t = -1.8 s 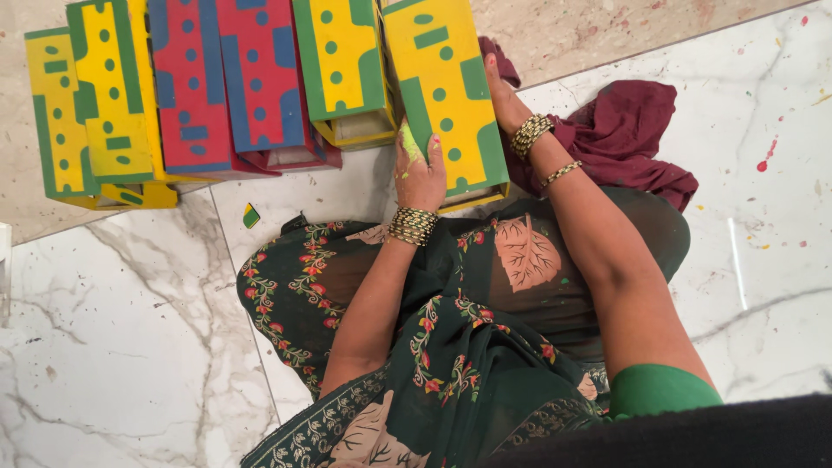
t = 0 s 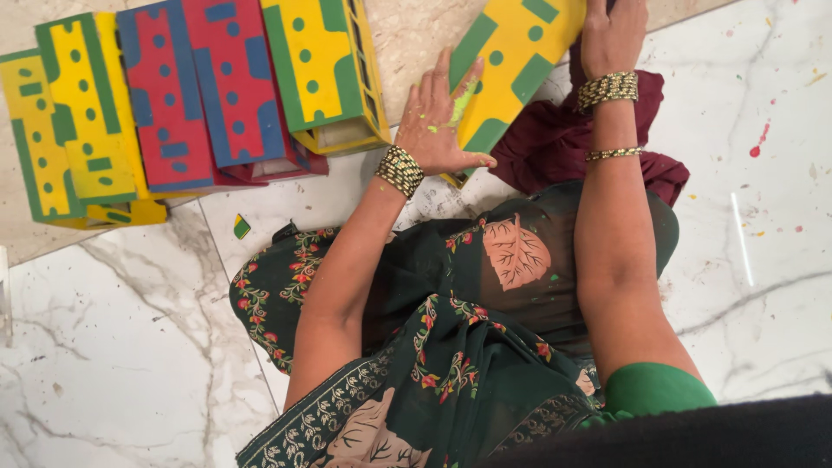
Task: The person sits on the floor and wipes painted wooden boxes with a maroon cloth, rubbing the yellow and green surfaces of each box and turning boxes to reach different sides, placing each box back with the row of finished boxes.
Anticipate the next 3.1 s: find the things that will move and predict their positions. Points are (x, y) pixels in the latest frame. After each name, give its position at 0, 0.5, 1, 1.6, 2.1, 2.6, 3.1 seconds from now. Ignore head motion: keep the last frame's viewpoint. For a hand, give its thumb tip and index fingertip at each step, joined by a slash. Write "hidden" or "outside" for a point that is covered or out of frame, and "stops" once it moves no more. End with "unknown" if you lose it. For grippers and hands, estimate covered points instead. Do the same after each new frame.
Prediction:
yellow and green painted wooden box: (510, 72) (506, 35) (479, 39) (458, 45) (454, 58) (420, 78) (423, 90)
left hand: (491, 164)/(478, 58) (445, 93)/(476, 26) (440, 78)/outside (501, 105)/(488, 29) (492, 132)/(480, 46) (474, 130)/(441, 56) (462, 161)/(439, 94)

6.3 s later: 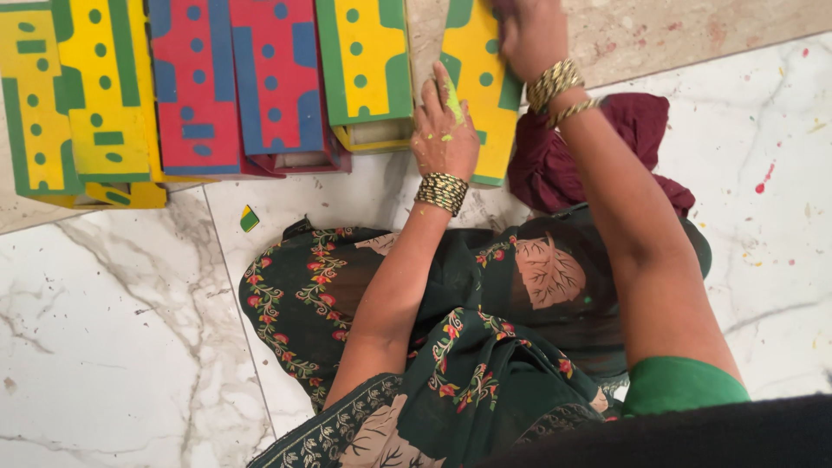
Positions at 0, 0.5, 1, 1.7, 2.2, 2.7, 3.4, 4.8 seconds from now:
yellow and green painted wooden box: (481, 81) (477, 71) (479, 70) (474, 74) (472, 71) (458, 73) (443, 81) (466, 97)
maroon cloth: (591, 146) (600, 153) (609, 151) stops
left hand: (465, 106)/(432, 62) (462, 98)/(428, 55) (484, 98)/(425, 55) (485, 95)/(422, 57) (485, 96)/(418, 60) (474, 101)/(403, 51) (458, 116)/(393, 71) (514, 150)/(444, 98)
right hand: (502, 11)/outside (488, 137)/(493, 96) (500, 103)/(514, 59) (525, 63)/(539, 44) (522, 76)/(523, 53) (488, 101)/(518, 64) (485, 97)/(500, 72) (518, 86)/(506, 82)

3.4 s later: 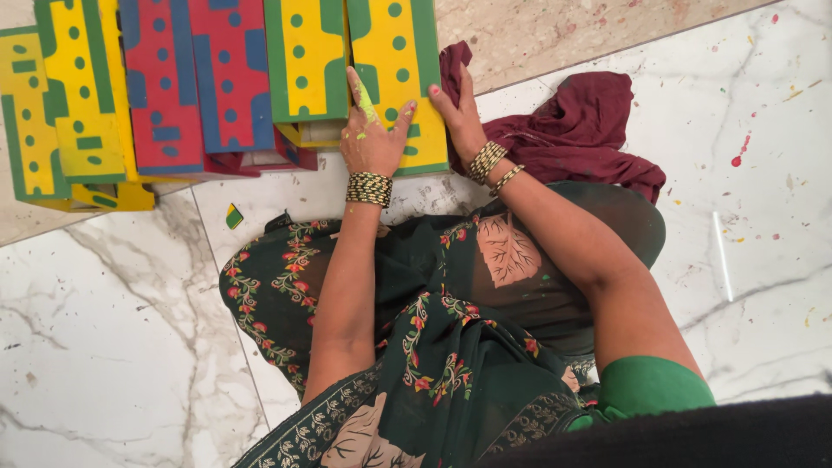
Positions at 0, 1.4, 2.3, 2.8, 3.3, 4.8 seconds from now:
yellow and green painted wooden box: (397, 72) (415, 85) (410, 93) stops
left hand: (413, 104)/(343, 65) (469, 135)/(393, 87) (435, 167)/(388, 100) (426, 168)/(384, 98) (422, 169)/(390, 102) (423, 167)/(390, 100)
right hand: (438, 85)/(459, 61) (471, 71)/(464, 69) (485, 61)/(480, 50) (450, 108)/(471, 82) (459, 80)/(474, 49) (459, 86)/(472, 55)

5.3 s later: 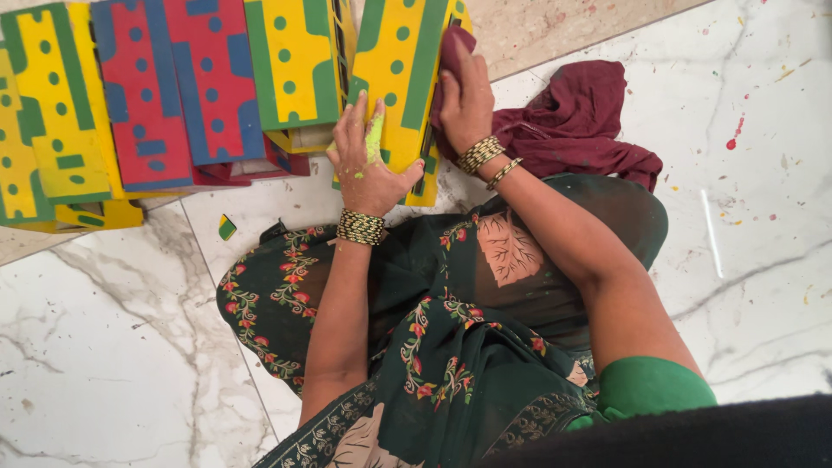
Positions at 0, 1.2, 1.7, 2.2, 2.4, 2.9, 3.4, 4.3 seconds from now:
left hand: (419, 167)/(380, 100) (419, 166)/(379, 100) (420, 163)/(378, 98) (421, 161)/(379, 99) (421, 160)/(378, 98) (423, 156)/(380, 95) (422, 157)/(378, 94) (410, 124)/(378, 83)
right hand: (454, 79)/(462, 48) (447, 89)/(455, 59) (446, 106)/(456, 78) (442, 96)/(457, 71) (438, 99)/(446, 77) (440, 93)/(445, 79) (442, 83)/(449, 71) (441, 99)/(444, 94)

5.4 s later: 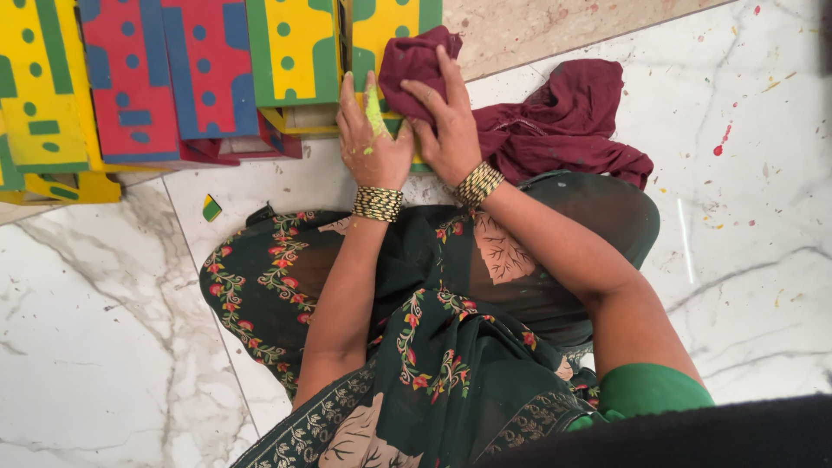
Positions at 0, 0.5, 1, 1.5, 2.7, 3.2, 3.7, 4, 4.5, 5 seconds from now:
yellow and green painted wooden box: (395, 58) (399, 75) (402, 78) (402, 82) (413, 85) (406, 81) stops
maroon cloth: (539, 122) (547, 123) (533, 121) (541, 116) (527, 109) (533, 112) (538, 115) (545, 116) (544, 124) (554, 125)
left hand: (410, 120)/(369, 72) (387, 125)/(349, 83) (377, 127)/(352, 87) (375, 121)/(356, 89) (382, 118)/(367, 94) (377, 117)/(365, 91) (376, 110)/(364, 87) (375, 107)/(365, 87) (372, 93)/(366, 75) (374, 96)/(364, 75)
right hand: (420, 119)/(410, 83) (433, 106)/(420, 76) (418, 122)/(388, 88) (415, 38)/(410, 19) (401, 55)/(387, 34) unknown

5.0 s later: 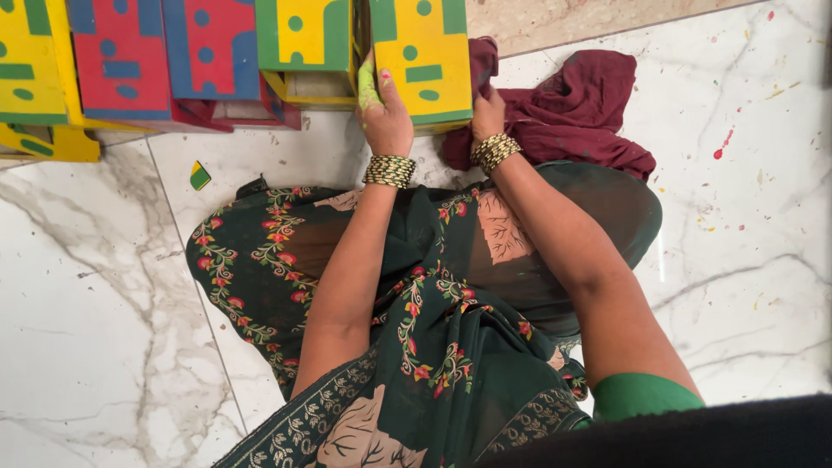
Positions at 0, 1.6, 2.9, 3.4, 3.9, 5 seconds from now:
yellow and green painted wooden box: (419, 52) (448, 39) (521, 18) (496, 13) (482, 31) (423, 36)
left hand: (384, 71)/(374, 48) (458, 73)/(390, 17) (468, 4)/outside (517, 61)/outside (494, 81)/outside (421, 128)/(416, 49)
right hand: (471, 67)/(464, 63) (607, 19)/(631, 16) (534, 85)/(541, 72) (473, 113)/(470, 85) (525, 107)/(528, 100) (534, 55)/(551, 60)

